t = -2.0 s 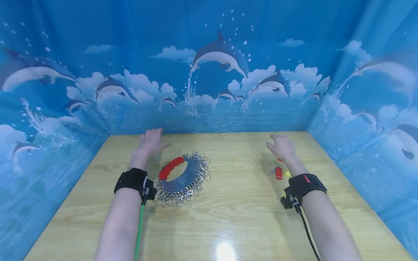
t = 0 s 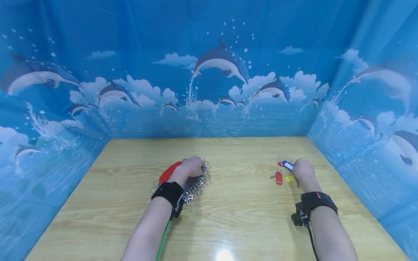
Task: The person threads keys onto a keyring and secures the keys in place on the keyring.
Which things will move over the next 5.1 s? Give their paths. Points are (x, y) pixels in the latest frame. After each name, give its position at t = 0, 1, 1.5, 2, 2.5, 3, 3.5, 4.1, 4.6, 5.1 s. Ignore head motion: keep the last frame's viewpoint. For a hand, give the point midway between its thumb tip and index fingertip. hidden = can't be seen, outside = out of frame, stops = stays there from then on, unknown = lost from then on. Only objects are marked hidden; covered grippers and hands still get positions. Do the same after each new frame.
key with blue tag: hidden (288, 167) (286, 170) (286, 171) (272, 167) (258, 162) (239, 163) (223, 167) (212, 171) (210, 171)
left hand: (202, 172) (209, 171) (211, 172) (207, 165) (201, 166) (202, 166) (203, 166) (201, 166) (204, 167) (205, 168)

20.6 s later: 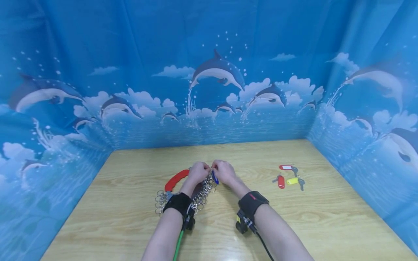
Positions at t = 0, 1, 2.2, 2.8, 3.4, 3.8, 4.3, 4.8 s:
left hand: (207, 172) (207, 172) (208, 172) (209, 172) (208, 171) (209, 171) (211, 177) (213, 186)
right hand: (212, 169) (213, 169) (212, 169) (213, 169) (211, 168) (212, 168) (220, 169) (222, 168)

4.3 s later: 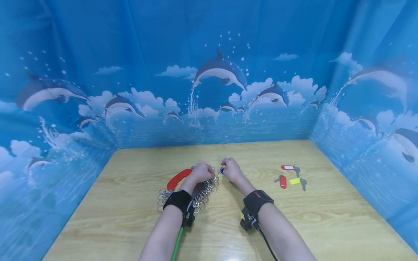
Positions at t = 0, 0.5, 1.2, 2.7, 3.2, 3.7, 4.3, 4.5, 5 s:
key with red tag and white label: (290, 167) (290, 167) (290, 167) (286, 167) (285, 168) (282, 171) (261, 156) (256, 159) (244, 168)
left hand: (213, 176) (215, 185) (216, 184) (214, 183) (214, 184) (213, 182) (213, 177) stops
right hand: (222, 168) (224, 167) (232, 164) (290, 172) (291, 173) (284, 163) (263, 150) (256, 153) (244, 161)

